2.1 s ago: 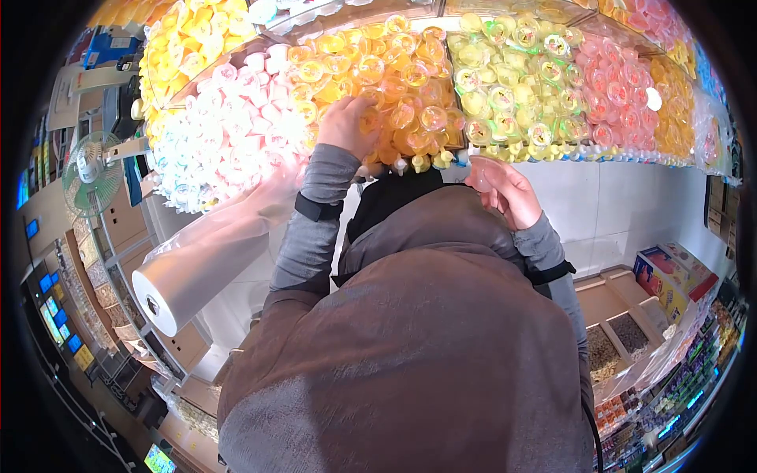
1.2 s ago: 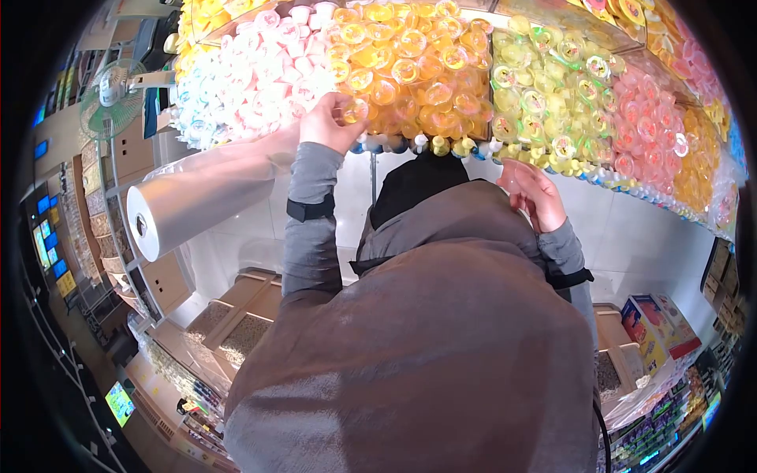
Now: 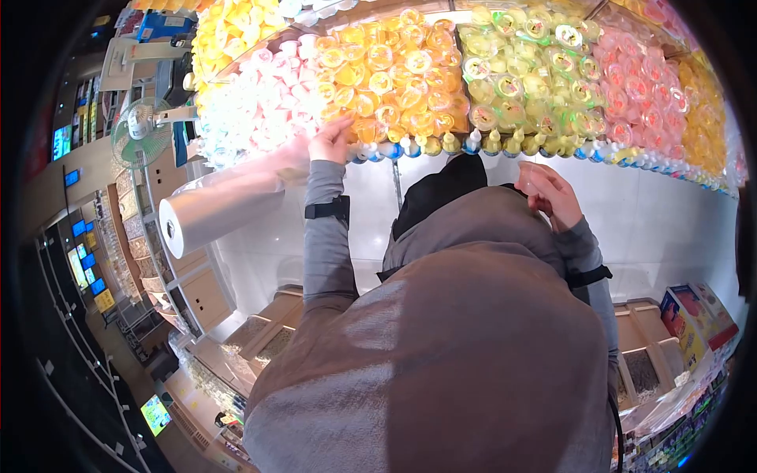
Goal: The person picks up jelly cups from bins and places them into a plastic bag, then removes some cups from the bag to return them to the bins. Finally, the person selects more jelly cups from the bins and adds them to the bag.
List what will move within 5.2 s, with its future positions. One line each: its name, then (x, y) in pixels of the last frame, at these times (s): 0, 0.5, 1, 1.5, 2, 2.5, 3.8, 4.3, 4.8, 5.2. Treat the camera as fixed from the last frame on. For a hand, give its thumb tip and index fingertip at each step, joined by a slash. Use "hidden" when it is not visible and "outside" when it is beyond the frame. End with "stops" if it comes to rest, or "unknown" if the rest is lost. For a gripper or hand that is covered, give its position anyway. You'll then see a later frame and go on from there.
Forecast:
pink jelly cup: (528, 180) (534, 184) (530, 186) (574, 202) (637, 274) (674, 184) (717, 136) hidden hidden hidden
left hand: (344, 133)/(348, 118) (338, 126)/(341, 121) (332, 125)/(321, 112) (317, 107)/(300, 86) (631, 291)/(653, 266) (673, 202)/(682, 176) (717, 145)/(717, 126) unknown
right hand: (535, 174)/(523, 165) (542, 178)/(529, 170) (537, 179)/(526, 172) (572, 208)/(573, 184) (624, 277)/(635, 269) (642, 304)/(644, 295) unknown

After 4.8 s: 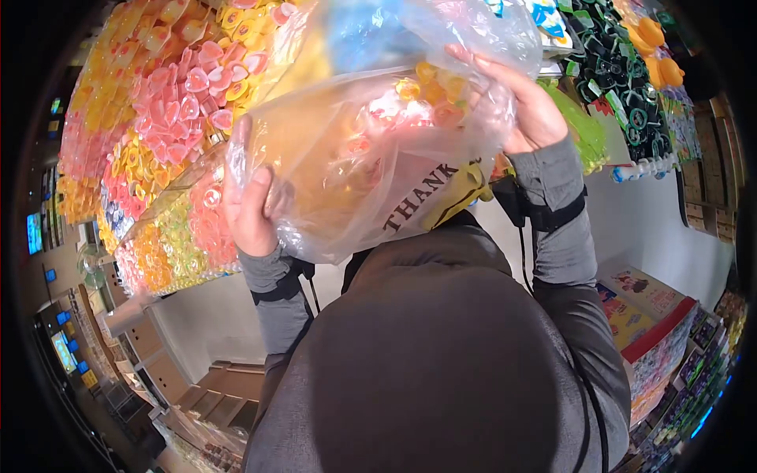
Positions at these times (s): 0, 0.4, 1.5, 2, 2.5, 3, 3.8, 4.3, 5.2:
clear plastic THANK YOU bag of jelly cups: (378, 142) (359, 145) (406, 140) (416, 132) (408, 141) (411, 135) (411, 142) (404, 143) (372, 155)
orange jelly cup: hidden hidden hidden hidden hidden hidden (369, 133) (341, 139) (211, 331)
pink jelly cup: hidden hidden hidden hidden hidden hidden (457, 124) (471, 125) (231, 330)
left hand: (266, 173)/(251, 123) (255, 181)/(244, 139) (267, 185)/(240, 160) (366, 171)/(362, 167) (367, 163)/(361, 124) (385, 166)/(370, 123) (380, 171)/(378, 133) (353, 138)/(341, 136) (206, 337)/(211, 325)
right hand: (493, 66)/(457, 52) (503, 49)/(458, 29) (544, 127)/(527, 114) (473, 103)/(462, 73) (457, 126)/(449, 101) (451, 142)/(453, 127) (456, 131)/(458, 116) (467, 118)/(470, 102) (226, 331)/(214, 317)

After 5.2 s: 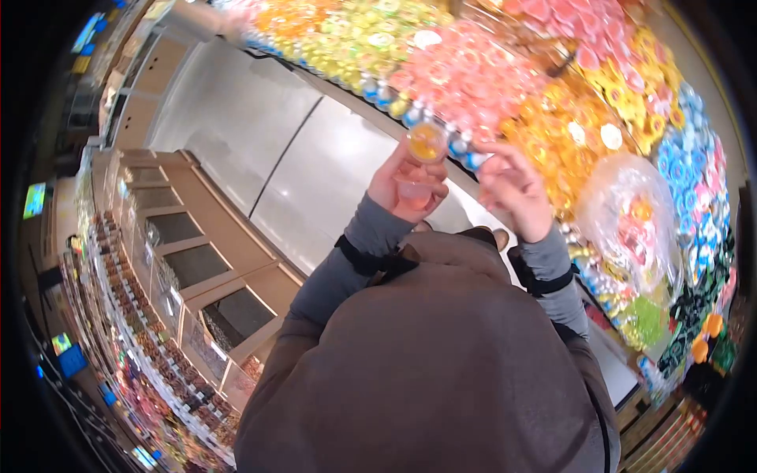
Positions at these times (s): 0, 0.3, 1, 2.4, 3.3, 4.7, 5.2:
orange jelly cup: (426, 143) (356, 157) (273, 72) outside hidden hidden hidden
pink jelly cup: (414, 189) (336, 192) hidden hidden hidden (235, 8) (270, 5)
pink jelly cup: (497, 189) (381, 162) (281, 66) (284, 16) (289, 29) (276, 24) (292, 15)
left hand: (403, 138)/(438, 139) (333, 155)/(361, 150) (273, 77)/(273, 69) outside outside (230, 3)/(240, 0) (269, 12)/outside
right hand: (488, 180)/(482, 148) (355, 181)/(347, 146) (271, 75)/(280, 64) (292, 5)/(297, 6) (302, 14)/(305, 17) (281, 13)/(284, 16) (279, 23)/(310, 2)

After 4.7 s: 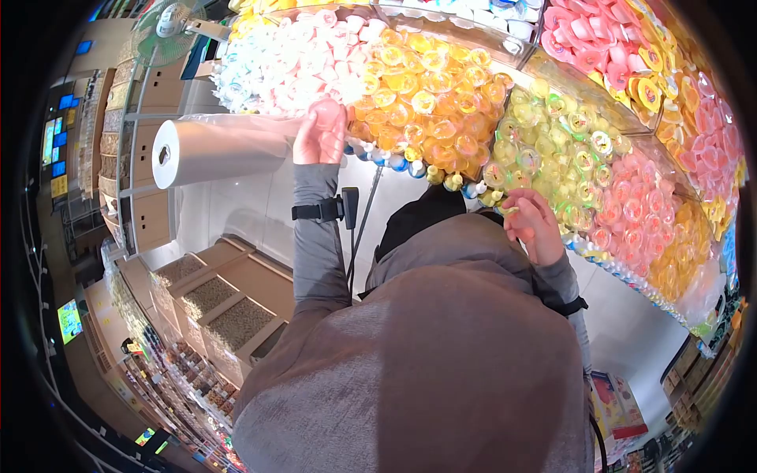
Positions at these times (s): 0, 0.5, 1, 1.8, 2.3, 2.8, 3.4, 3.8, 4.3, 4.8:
pink jelly cup: (328, 122) (452, 144) (528, 174) (647, 285) (652, 270) hidden hidden hidden hidden hidden
pink jelly cup: (518, 222) (530, 197) (561, 266) (593, 394) (596, 396) (663, 345) (668, 232) (666, 226) hidden hidden
left hand: (313, 114)/(326, 100) (454, 159)/(460, 124) (525, 193)/(543, 167) (642, 293)/(652, 279) (641, 280)/(652, 276) (665, 331)/(677, 314) (666, 241)/(672, 222) (663, 236)/(672, 219) (681, 234)/(684, 213) (666, 203)/(664, 185)
right hand: (524, 202)/(513, 194) (512, 212)/(549, 169) (569, 260)/(574, 248) (592, 395)/(594, 392) (595, 397)/(596, 394) (659, 353)/(667, 341) (674, 315)/(675, 303) (673, 310)/(673, 299) (675, 323)/(676, 313) (682, 342)/(683, 332)

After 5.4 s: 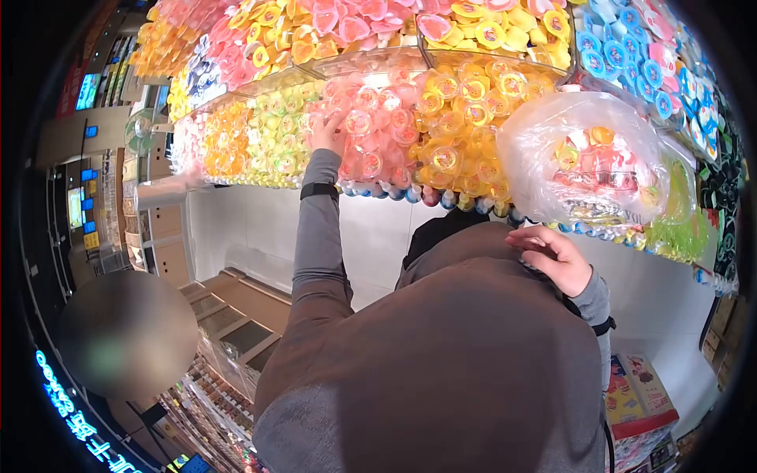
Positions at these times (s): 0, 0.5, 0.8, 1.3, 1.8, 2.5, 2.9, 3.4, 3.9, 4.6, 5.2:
left hand: (344, 132)/(344, 116) (339, 136)/(332, 138) (339, 123)/(332, 119) (376, 129)/(358, 113) (325, 115)/(314, 107) (333, 124)/(320, 108) (334, 129)/(331, 117) (368, 149)/(355, 134) (325, 76)/(330, 74) (361, 78)/(359, 73) (351, 79)/(360, 68)
right hand: (528, 257)/(516, 236) (507, 257)/(497, 236) (498, 255)/(487, 234) (479, 252)/(469, 229) (461, 242)/(454, 220) (445, 241)/(440, 220) (446, 243)/(442, 224) (445, 242)/(441, 223) (449, 244)/(443, 225) (454, 246)/(451, 226) unknown

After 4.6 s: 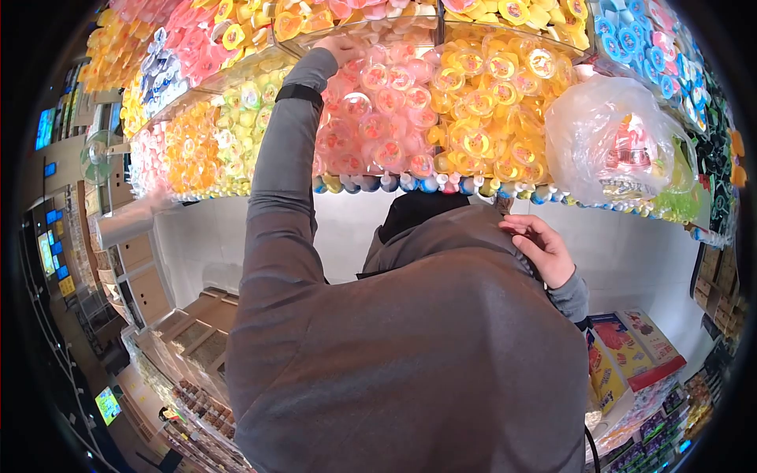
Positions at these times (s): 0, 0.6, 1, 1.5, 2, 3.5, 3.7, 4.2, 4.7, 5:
pair of yellow-orange jelly cups: hidden hidden hidden hidden hidden hidden hidden (600, 126) (621, 182) (537, 268)
yellow-orange jelly cup: hidden hidden hidden hidden hidden (639, 125) (639, 125) (629, 117) (668, 180) (613, 231)
left hand: (362, 54)/(357, 49) (345, 57)/(355, 45) (360, 63)/(362, 45) (366, 79)/(363, 57) (374, 146)/(369, 138) (398, 125)/(391, 105) (619, 159)/(625, 139) (601, 147)/(601, 126) (618, 159)/(631, 171) (523, 242)/(554, 240)

